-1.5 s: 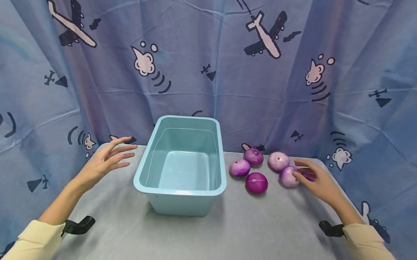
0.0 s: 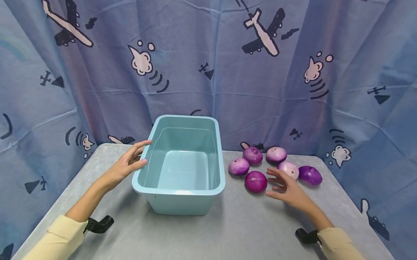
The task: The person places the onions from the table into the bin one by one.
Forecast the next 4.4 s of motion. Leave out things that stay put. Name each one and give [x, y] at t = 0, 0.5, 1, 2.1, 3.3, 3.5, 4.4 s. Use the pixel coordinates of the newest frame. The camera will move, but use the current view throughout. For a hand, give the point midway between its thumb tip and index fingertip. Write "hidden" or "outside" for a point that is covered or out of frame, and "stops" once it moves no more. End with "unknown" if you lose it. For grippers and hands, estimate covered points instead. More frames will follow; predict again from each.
magenta onion: [255, 182] [255, 182] [257, 182] [268, 167] [250, 151] [245, 146] [211, 146]
right hand: [273, 180] [266, 178] [264, 179] [277, 163] [258, 148] [253, 145] [222, 143]

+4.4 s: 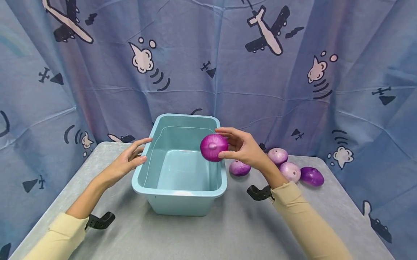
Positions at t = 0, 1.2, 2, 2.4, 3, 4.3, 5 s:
magenta onion: [214, 147] [176, 188] stops
purple and white onion: [240, 168] [240, 168] [240, 168] [240, 168] [240, 168] [256, 144] [246, 135]
right hand: [225, 143] [263, 163] [259, 168] [251, 166] [247, 166] [264, 143] [255, 133]

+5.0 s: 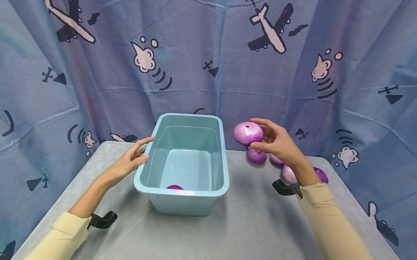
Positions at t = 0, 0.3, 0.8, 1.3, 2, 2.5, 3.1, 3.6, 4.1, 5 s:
purple and white onion: [248, 134] [237, 134] [221, 133] [208, 141] [202, 176] stops
right hand: [257, 133] [246, 133] [230, 133] [218, 139] [236, 141] [254, 149] [276, 156] [293, 162] [311, 167] [333, 171]

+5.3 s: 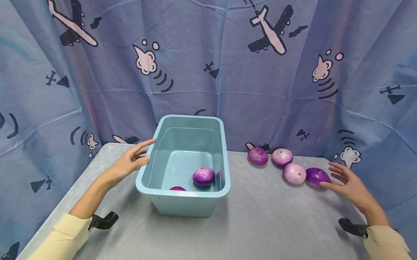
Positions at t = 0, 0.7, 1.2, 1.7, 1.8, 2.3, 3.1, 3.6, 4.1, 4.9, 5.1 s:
dark purple onion: [317, 178] [317, 176] [318, 176] [325, 171] [324, 170] [318, 166] [295, 159] [284, 157] [271, 151] [248, 140] [242, 140]
right hand: [330, 170] [319, 173] [321, 173] [328, 168] [328, 168] [323, 164] [300, 155] [287, 153] [277, 147] [254, 139] [247, 138]

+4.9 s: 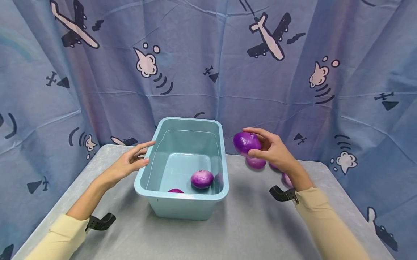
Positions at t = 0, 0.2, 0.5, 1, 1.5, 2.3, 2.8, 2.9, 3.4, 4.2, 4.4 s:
dark purple onion: [247, 143] [241, 143] [230, 143] [215, 147] [196, 191] stops
right hand: [252, 142] [246, 141] [235, 142] [220, 146] [230, 146] [267, 154] [298, 163] [303, 165] [312, 170] [301, 173] [299, 173]

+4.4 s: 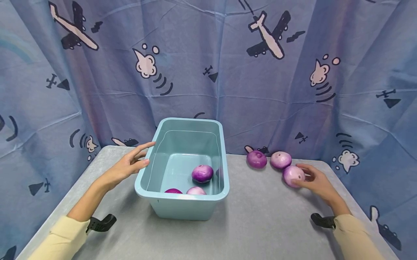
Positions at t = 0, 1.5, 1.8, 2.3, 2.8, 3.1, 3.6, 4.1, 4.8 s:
pale pink onion: [294, 176] [298, 170] [294, 167] [281, 161] [266, 158] [260, 158] [249, 152] [237, 147] [215, 147]
right hand: [301, 173] [308, 167] [302, 164] [290, 157] [275, 155] [269, 155] [258, 149] [246, 145] [225, 144]

